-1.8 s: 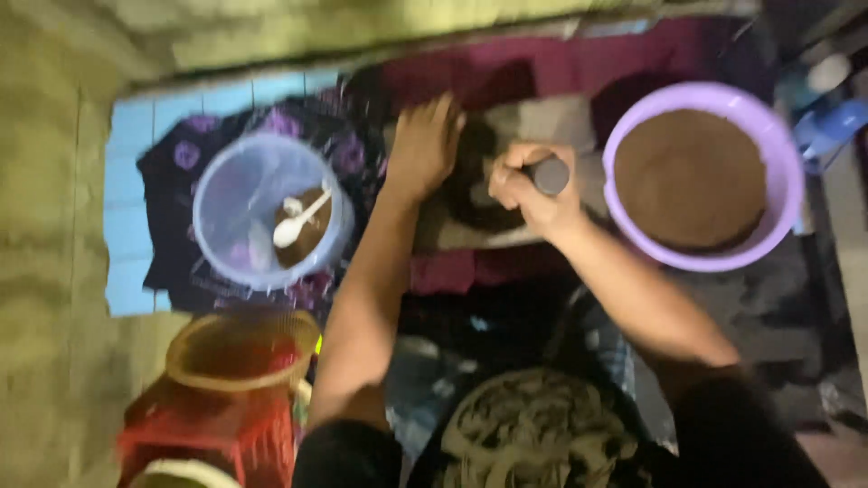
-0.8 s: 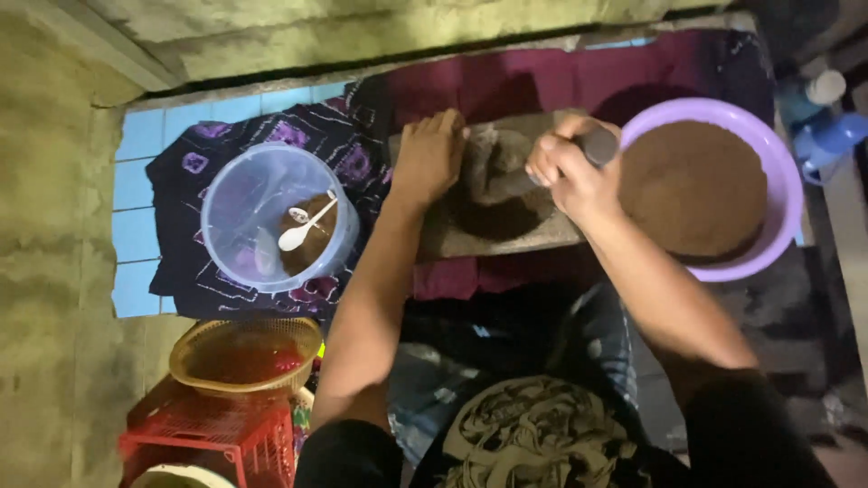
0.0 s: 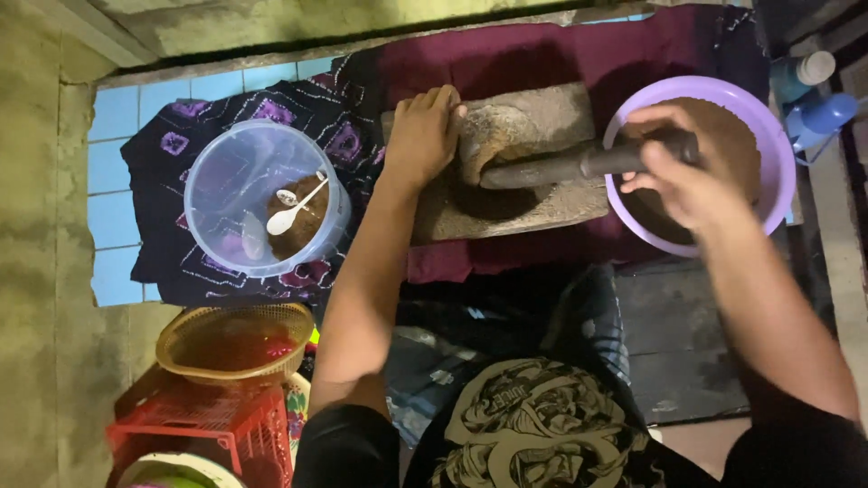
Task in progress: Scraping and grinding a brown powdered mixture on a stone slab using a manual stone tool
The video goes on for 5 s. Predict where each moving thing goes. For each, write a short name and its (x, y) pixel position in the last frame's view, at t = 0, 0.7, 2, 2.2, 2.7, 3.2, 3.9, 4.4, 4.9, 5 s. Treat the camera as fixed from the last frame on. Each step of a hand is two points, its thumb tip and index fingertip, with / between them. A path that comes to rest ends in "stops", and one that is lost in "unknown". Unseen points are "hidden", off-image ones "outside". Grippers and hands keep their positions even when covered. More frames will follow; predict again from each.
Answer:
dark stone pestle: (583, 163) (581, 158) (557, 164) (554, 165) (553, 164) (557, 161) stops
metal spoon: hidden hidden (431, 164) (423, 162) (427, 199) (435, 170) (452, 178) stops
left hand: (464, 108)/(455, 112) (463, 106)/(460, 102) (413, 161)/(414, 166) (413, 176)/(422, 158) (388, 223)/(436, 192) (412, 197)/(430, 177) (442, 186)/(442, 187) (440, 187)/(448, 186) stops
right hand: (651, 150)/(636, 124) (674, 48)/(664, 64) (602, 191)/(622, 177) (600, 190)/(613, 160) (599, 190)/(614, 159) (599, 187)/(611, 165) (595, 186)/(613, 167) (596, 187)/(612, 170) (597, 186)/(621, 190) (598, 186)/(619, 189)

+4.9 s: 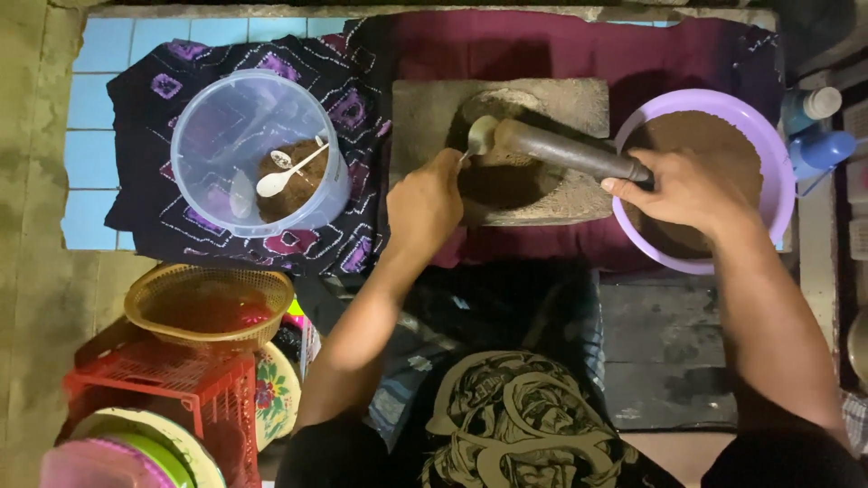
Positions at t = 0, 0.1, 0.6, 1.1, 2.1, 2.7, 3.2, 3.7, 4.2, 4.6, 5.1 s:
left hand: (451, 168)/(460, 167) (449, 168)/(461, 166) (444, 189)/(464, 175) (447, 181)/(463, 170) (444, 173)/(470, 163) (443, 180)/(470, 164) (450, 179)/(469, 159) (449, 179)/(465, 162) (444, 182)/(464, 171) (443, 176)/(458, 175) (435, 181)/(450, 179)
right hand: (607, 184)/(629, 192) (607, 184)/(626, 191) (607, 185)/(620, 179) (610, 175)/(620, 149) (614, 166)/(652, 189) (610, 168)/(621, 179) (609, 179)/(640, 193) (603, 182)/(634, 182) (603, 183)/(635, 168) (608, 181)/(637, 167) (608, 187)/(645, 176)

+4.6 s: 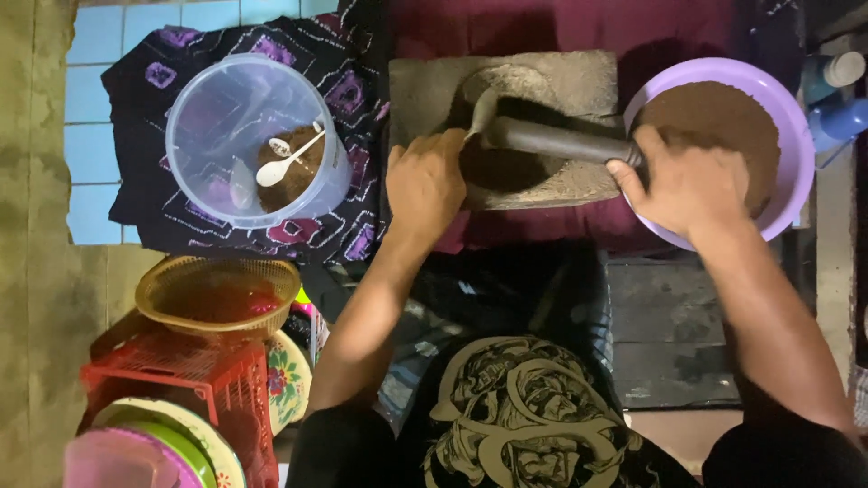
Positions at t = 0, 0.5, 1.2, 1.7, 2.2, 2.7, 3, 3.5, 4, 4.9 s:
dark stone pestle: (564, 144) (566, 143) (580, 123) (581, 110) (582, 108) (580, 107) (582, 99) (585, 122) (587, 118) (605, 116)
left hand: (442, 161)/(458, 160) (434, 166)/(449, 163) (439, 145)/(456, 145) (451, 139)/(461, 144) (447, 157)/(461, 154) (451, 154)/(462, 153) (453, 148)/(461, 152) (447, 154)/(462, 149) (455, 154)/(468, 149) (456, 154)/(470, 145)
right hand: (615, 161)/(646, 146) (615, 167)/(654, 155) (618, 149)/(652, 137) (625, 113)/(657, 148) (625, 110)/(666, 153) (624, 109)/(665, 151) (621, 131)/(640, 120) (636, 131)/(641, 127) (633, 123)/(631, 124) (640, 110)/(636, 134)

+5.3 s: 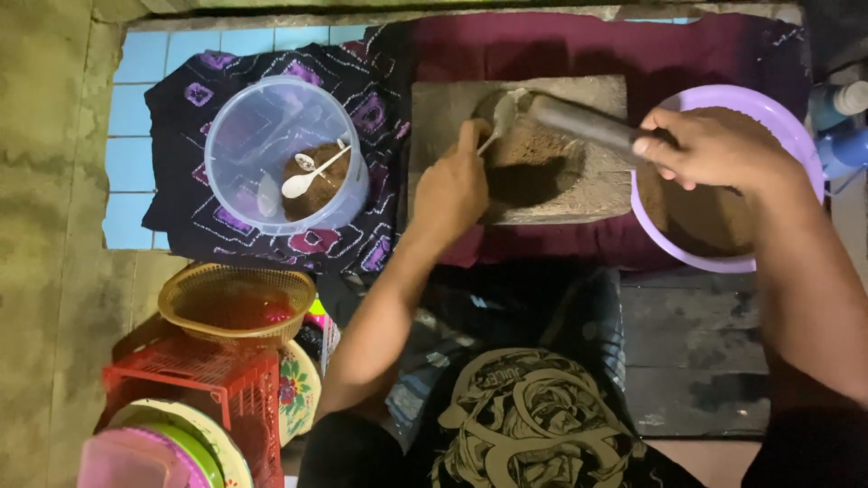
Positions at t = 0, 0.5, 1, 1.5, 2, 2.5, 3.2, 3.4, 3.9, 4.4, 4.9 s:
dark stone pestle: (601, 129) (593, 160) (588, 147) (628, 169) (579, 171) (584, 171) (544, 155) (549, 153) (556, 142) (571, 166) (582, 177)
metal spoon: (490, 140) (478, 169) (477, 150) (476, 133) (473, 129) (477, 130) (476, 121) (475, 118) (480, 116) (476, 135) hidden
left hand: (472, 164)/(484, 139) (464, 172)/(499, 167) (480, 135)/(481, 127) (466, 113)/(468, 120) (462, 117)/(468, 118) (463, 113)/(472, 115) (465, 115)/(474, 106) (464, 118)/(473, 108) (470, 122)/(479, 111) (468, 124)/(475, 117) (473, 122)/(477, 122)
right hand: (639, 146)/(652, 154) (656, 184)/(637, 122) (605, 122)/(605, 106) (655, 137)/(663, 164) (603, 148)/(610, 170) (593, 151)/(599, 181) (537, 130)/(553, 161) (573, 132)/(580, 170) (572, 121)/(584, 149) (634, 160)/(616, 199) (615, 159)/(607, 200)

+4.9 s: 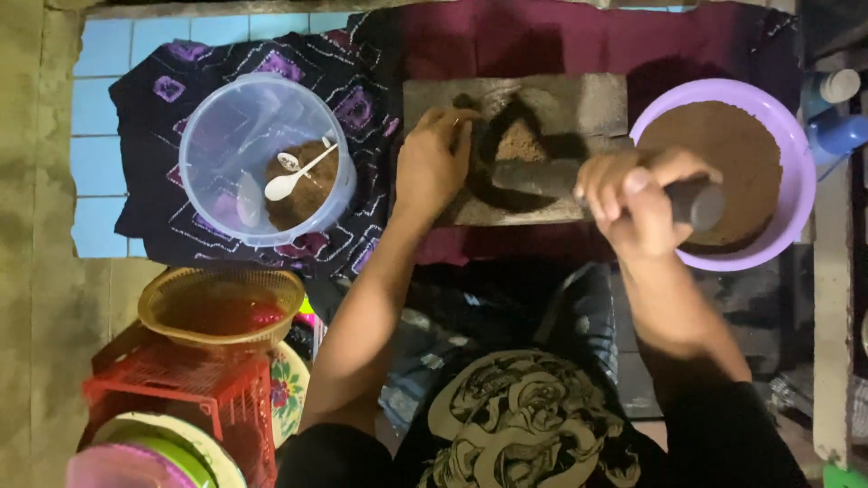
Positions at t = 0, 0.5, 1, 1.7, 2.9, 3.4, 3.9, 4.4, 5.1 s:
dark stone pestle: (589, 187) (547, 179) (595, 166) (574, 165) (605, 212) (599, 211) (605, 170) (615, 136) (609, 142)
metal spoon: hidden hidden hidden (481, 118) hidden hidden hidden hidden (513, 130)
left hand: (469, 124)/(473, 122) (464, 120)/(469, 119) (468, 116)/(465, 125) (467, 123)/(470, 122) (476, 123)/(483, 120) (500, 142)/(516, 130) (486, 141)/(497, 132) (483, 138)/(483, 143) (500, 136)/(496, 140)
right hand: (624, 170)/(614, 210) (543, 165)/(560, 200) (613, 125)/(611, 163) (554, 132)/(574, 174) (615, 215)/(623, 248) (600, 199)/(613, 247) (611, 142)/(627, 163) (637, 79)/(655, 100) (623, 89)/(639, 114)

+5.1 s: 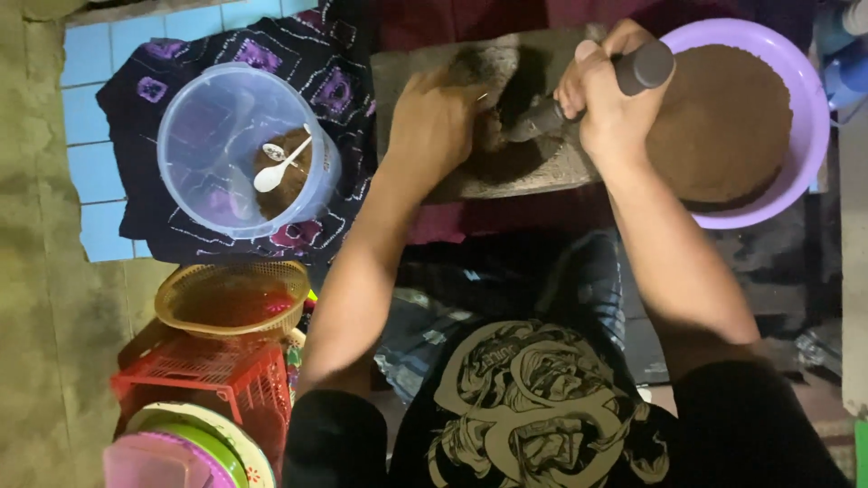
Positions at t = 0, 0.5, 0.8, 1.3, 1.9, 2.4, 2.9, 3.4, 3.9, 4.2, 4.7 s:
dark stone pestle: (576, 102) (572, 95) (577, 95) (564, 92) (567, 95) (566, 92) (558, 95) (550, 102) (551, 99) (556, 94) (567, 85)
metal spoon: (484, 99) hidden hidden hidden (459, 87) (473, 95) hidden hidden hidden (473, 138) (486, 145)
left hand: (471, 106)/(468, 111) (454, 112)/(450, 131) (447, 88)/(444, 105) (451, 95)/(443, 104) (453, 96)/(443, 101) (465, 98)/(471, 98) (467, 101)/(473, 98) (476, 106)/(495, 97) (481, 146)/(480, 151) (463, 130)/(479, 131) (473, 131)/(484, 142)
right hand: (586, 42)/(605, 68) (573, 56)/(596, 65) (574, 44)/(597, 70) (554, 42)/(568, 68) (559, 53)/(581, 67) (556, 44)/(574, 73) (541, 46)/(554, 66) (533, 48)/(541, 78) (534, 37)/(543, 68) (537, 36)/(547, 70) (554, 31)/(563, 66)

